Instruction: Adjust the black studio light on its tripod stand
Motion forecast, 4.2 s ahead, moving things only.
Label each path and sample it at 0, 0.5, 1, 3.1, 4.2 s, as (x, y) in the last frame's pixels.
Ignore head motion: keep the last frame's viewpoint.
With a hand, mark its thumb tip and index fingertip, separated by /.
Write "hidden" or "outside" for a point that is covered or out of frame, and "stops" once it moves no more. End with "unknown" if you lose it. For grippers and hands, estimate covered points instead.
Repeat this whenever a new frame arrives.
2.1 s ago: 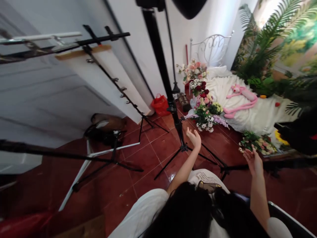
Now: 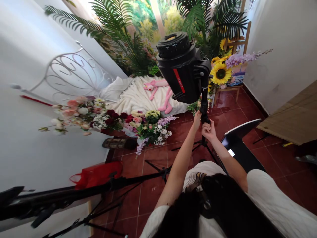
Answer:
black ZHEYU studio light on tripod stand: (182, 71) (182, 71) (182, 70) (175, 47) (175, 45)
right hand: (208, 119)/(211, 128) (204, 123)/(212, 125) (210, 126)/(213, 127) (204, 110)/(210, 106) (209, 116)/(212, 127)

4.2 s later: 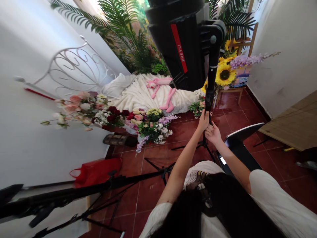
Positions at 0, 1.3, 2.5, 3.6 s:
black ZHEYU studio light on tripod stand: (182, 45) (179, 46) (180, 46) (195, 44)
left hand: (208, 109)/(210, 114) (207, 110)/(210, 114) (207, 111)/(210, 115) (156, 170)/(159, 173)

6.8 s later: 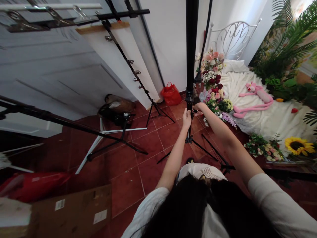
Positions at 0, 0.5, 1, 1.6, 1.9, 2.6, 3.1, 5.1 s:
black reflector light on tripod stand: (190, 66) (190, 66) (190, 65) (190, 63) (190, 61) (190, 61) (192, 61) (187, 59)

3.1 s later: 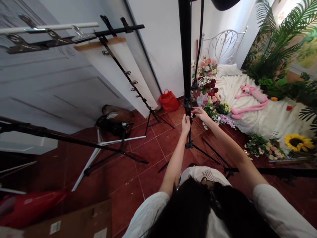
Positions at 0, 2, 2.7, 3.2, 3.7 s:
left hand: (187, 115)/(191, 117) (182, 113)/(188, 115) (181, 114)/(187, 115) unknown
right hand: (194, 116)/(193, 108) (192, 122)/(190, 116) (191, 112)/(191, 111) (188, 112)/(190, 112) (192, 113)/(191, 116)

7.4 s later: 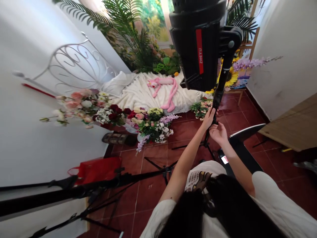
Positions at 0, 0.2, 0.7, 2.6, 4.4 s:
black ZHEYU studio light on tripod stand: (201, 48) (201, 48) (194, 48) (191, 51) (196, 69)
left hand: (214, 107)/(217, 113) (215, 107)/(217, 112) (215, 108)/(217, 113) (215, 109)/(216, 111) (215, 117)/(213, 110)
right hand: (217, 122)/(218, 126) (220, 121)/(219, 126) (217, 122)/(219, 129) (213, 104)/(226, 90) unknown

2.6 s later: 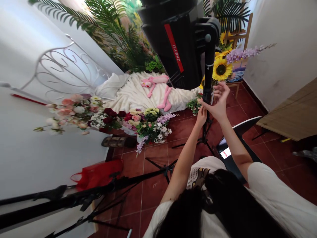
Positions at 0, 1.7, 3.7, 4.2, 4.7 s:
black ZHEYU studio light on tripod stand: (175, 45) (185, 65) stops
left hand: (206, 106)/(209, 107) (209, 114)/(207, 107) unknown

